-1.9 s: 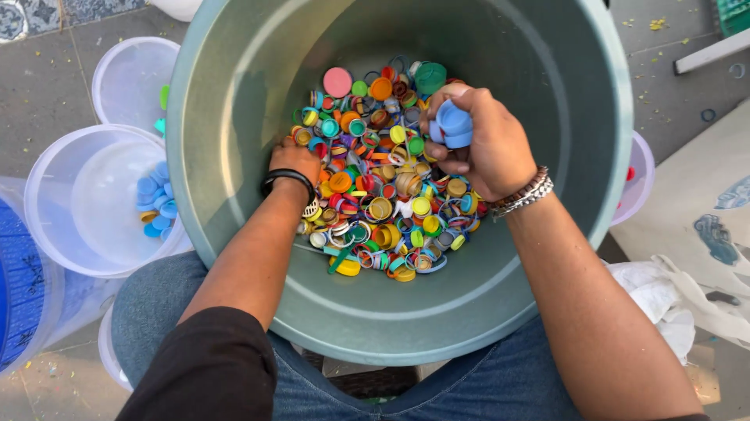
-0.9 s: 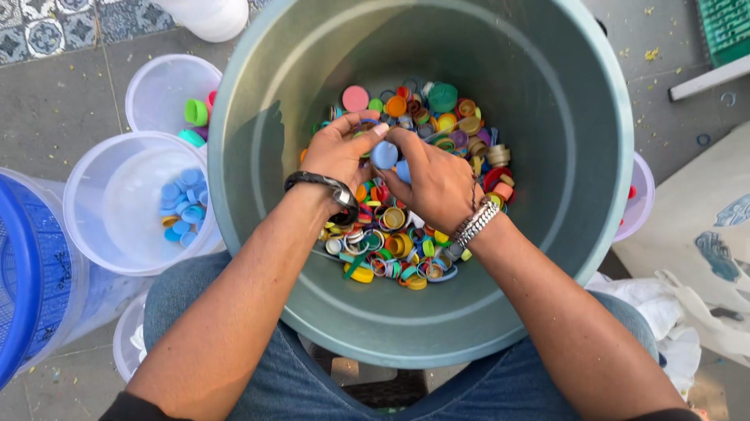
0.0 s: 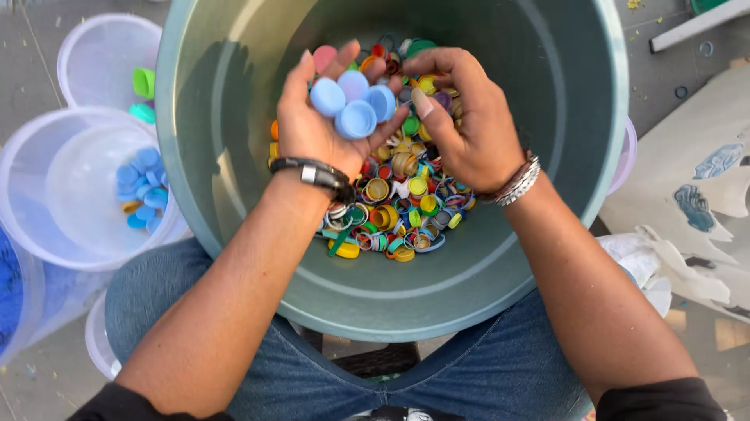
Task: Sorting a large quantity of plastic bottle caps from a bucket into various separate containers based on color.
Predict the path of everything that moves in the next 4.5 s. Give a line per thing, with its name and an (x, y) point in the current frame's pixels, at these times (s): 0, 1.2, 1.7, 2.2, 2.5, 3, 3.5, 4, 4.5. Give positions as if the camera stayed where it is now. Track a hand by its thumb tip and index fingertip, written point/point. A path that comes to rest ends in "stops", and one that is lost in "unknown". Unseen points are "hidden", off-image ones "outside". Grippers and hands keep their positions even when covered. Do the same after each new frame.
left hand: (308, 53)/(353, 47) (349, 143)/(351, 133) (332, 167)/(331, 165) (326, 154)/(331, 142) (317, 158)/(317, 155) (317, 168)/(318, 163) (321, 160)/(321, 158) (321, 172)/(319, 167) (316, 166)/(313, 162)
right hand: (410, 113)/(410, 68) (377, 196)/(368, 184) (385, 202)/(377, 195) (415, 166)/(425, 150) (404, 165)/(396, 153) (394, 175)/(404, 153) (357, 199)/(342, 191) (345, 192)/(340, 185) (365, 207)/(347, 199)

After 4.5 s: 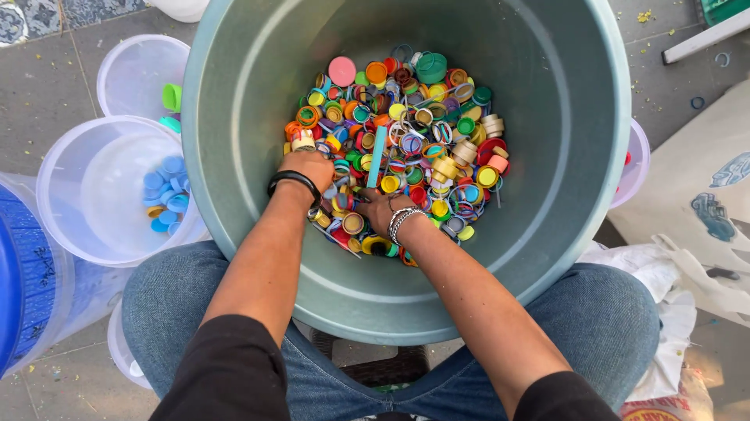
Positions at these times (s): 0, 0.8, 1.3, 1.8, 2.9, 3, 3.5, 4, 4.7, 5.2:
bunch of light blue bottle caps: hidden hidden (327, 133) (287, 76) (264, 68) (264, 68) (324, 73) (301, 67) (318, 87) (289, 113)
left hand: (324, 179)/(322, 175) (331, 184)/(330, 175) (342, 133)/(330, 130) (265, 28)/(297, 41) (233, 16)/(278, 37) (235, 17)/(273, 11) (297, 27)/(333, 31) (271, 18)/(309, 23) (342, 78)/(350, 87) (302, 119)/(305, 119)
right hand: (372, 216)/(354, 209) (402, 223)/(400, 213) (355, 163)/(358, 144) (357, 180)/(353, 177) (330, 177)/(337, 172) (326, 181)/(330, 176) (332, 172)/(326, 146) (362, 172)/(354, 158) (358, 189)/(363, 177) (380, 151)/(377, 160)

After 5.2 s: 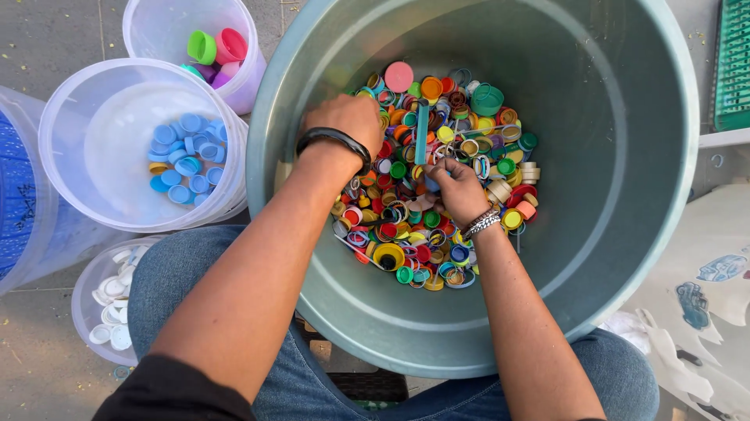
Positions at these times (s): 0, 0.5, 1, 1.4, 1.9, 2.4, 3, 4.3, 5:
bunch of light blue bottle caps: (385, 120) (348, 136) (312, 151) (162, 177) hidden hidden hidden hidden hidden
left hand: (368, 121)/(366, 121) (348, 183)/(338, 183) (327, 170)/(325, 142) (174, 183)/(132, 131) (280, 79)/(293, 48) (397, 135)/(361, 107) (382, 139)/(366, 118) (410, 231)/(433, 181) (393, 181)/(393, 174)
right hand: (429, 169)/(422, 177) (381, 146)/(382, 136) (375, 127)/(381, 137) (185, 136)/(188, 95) (376, 236)/(375, 202) (512, 165)/(541, 147) (373, 215)/(379, 172) (489, 238)/(479, 221) (443, 192)/(432, 167)

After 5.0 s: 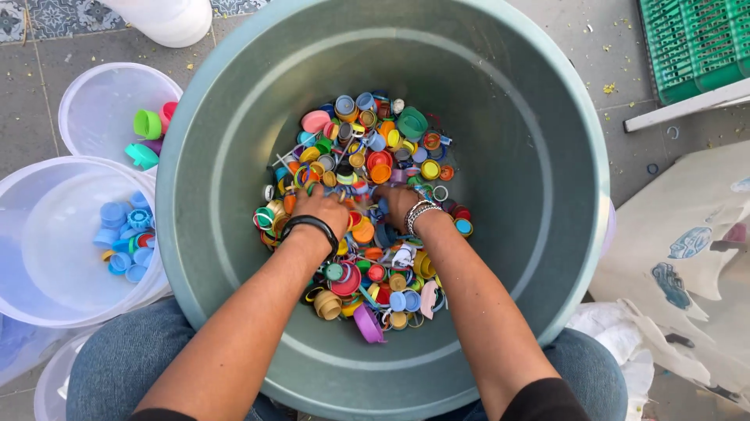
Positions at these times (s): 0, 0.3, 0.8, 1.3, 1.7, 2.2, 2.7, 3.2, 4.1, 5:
bunch of light blue caps and rings: hidden (401, 211) (399, 216) (380, 186) (363, 205) (358, 206) hidden hidden (367, 219) (394, 239)
left hand: (335, 218)/(336, 210) (369, 211)/(361, 170) (401, 216)/(403, 182) (386, 201)/(397, 167) (358, 182)/(380, 181) (366, 175)/(374, 179) (335, 227)/(337, 230) (344, 217)/(343, 199) (388, 223)/(381, 221) (410, 208)/(415, 229)
right hand: (390, 217)/(375, 195) (404, 218)/(391, 192) (415, 235)/(405, 196) (414, 293)/(395, 273) (392, 279)/(382, 270) (415, 290)/(398, 274) (416, 303)/(409, 299) (425, 327)/(416, 319) (460, 255)/(454, 243) (460, 197)/(463, 229)

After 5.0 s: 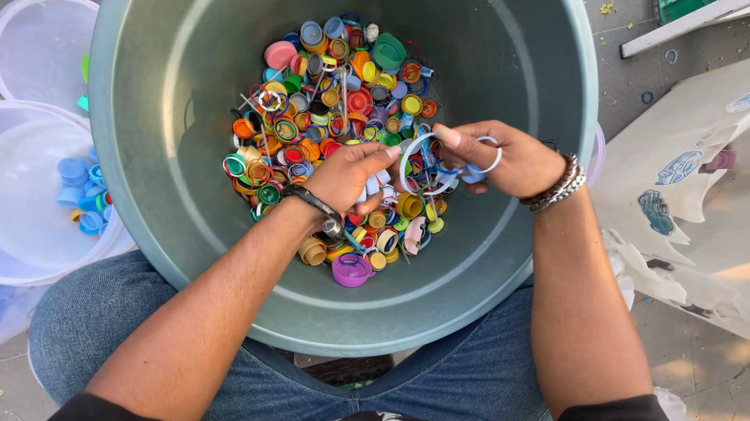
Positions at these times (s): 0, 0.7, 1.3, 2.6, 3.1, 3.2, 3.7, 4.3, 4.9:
bunch of light blue caps and rings: (374, 185) (339, 140) (346, 148) (363, 133) (380, 151) (374, 141) (347, 127) (357, 134) (358, 140)
large light blue plastic ring: (429, 164) hidden hidden hidden hidden hidden hidden (412, 165) (394, 162)
left hand: (390, 149)/(398, 173) (352, 142)/(345, 126) (361, 136)/(355, 133) (389, 129)/(381, 118) (387, 152)/(391, 122) (389, 138)/(385, 100) (337, 96)/(354, 100) (334, 94)/(363, 104) (342, 100)/(365, 113)
right hand: (444, 131)/(448, 170) (451, 171)/(464, 133) (409, 182)/(421, 176) (408, 140)/(417, 161) (434, 241)/(430, 239) (434, 242)/(420, 238) (422, 178)/(430, 201) (391, 160)/(413, 153) (389, 150)/(401, 135)

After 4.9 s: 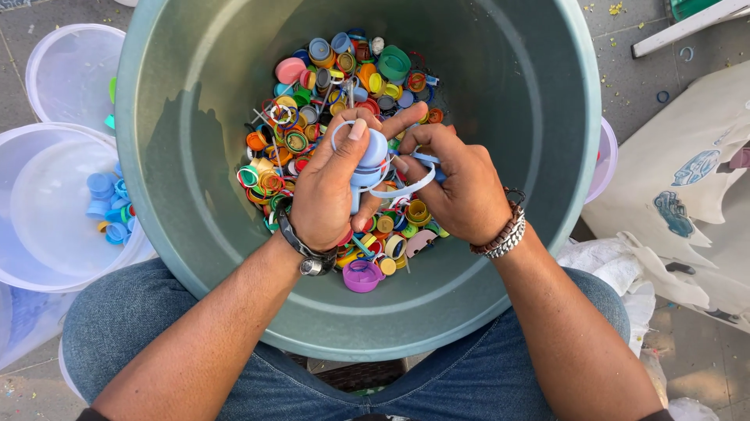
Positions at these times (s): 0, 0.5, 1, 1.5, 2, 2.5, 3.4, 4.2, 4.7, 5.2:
bunch of light blue caps and rings: (368, 159) (332, 138) (372, 166) (366, 162) (358, 144) (112, 188) hidden hidden hidden hidden
large light blue plastic ring: (404, 178) (435, 165) (416, 176) (413, 174) (424, 169) (371, 206) hidden hidden hidden hidden
left hand: (352, 123)/(374, 133) (315, 97)/(336, 101) (366, 131)/(385, 142) (367, 140)/(394, 107) (376, 132)/(379, 131) (138, 177)/(164, 144) (46, 219)/(40, 179) (344, 204)/(353, 180) (300, 173)/(302, 150) (330, 192)/(332, 190)
right hand: (399, 166)/(411, 151) (427, 153)/(418, 145) (398, 168)/(386, 169) (404, 159)/(406, 152) (418, 154)/(417, 144) (339, 170)/(337, 186) (57, 214)/(11, 186) (398, 265)/(366, 224) (396, 213)/(381, 188) (372, 215)/(358, 198)

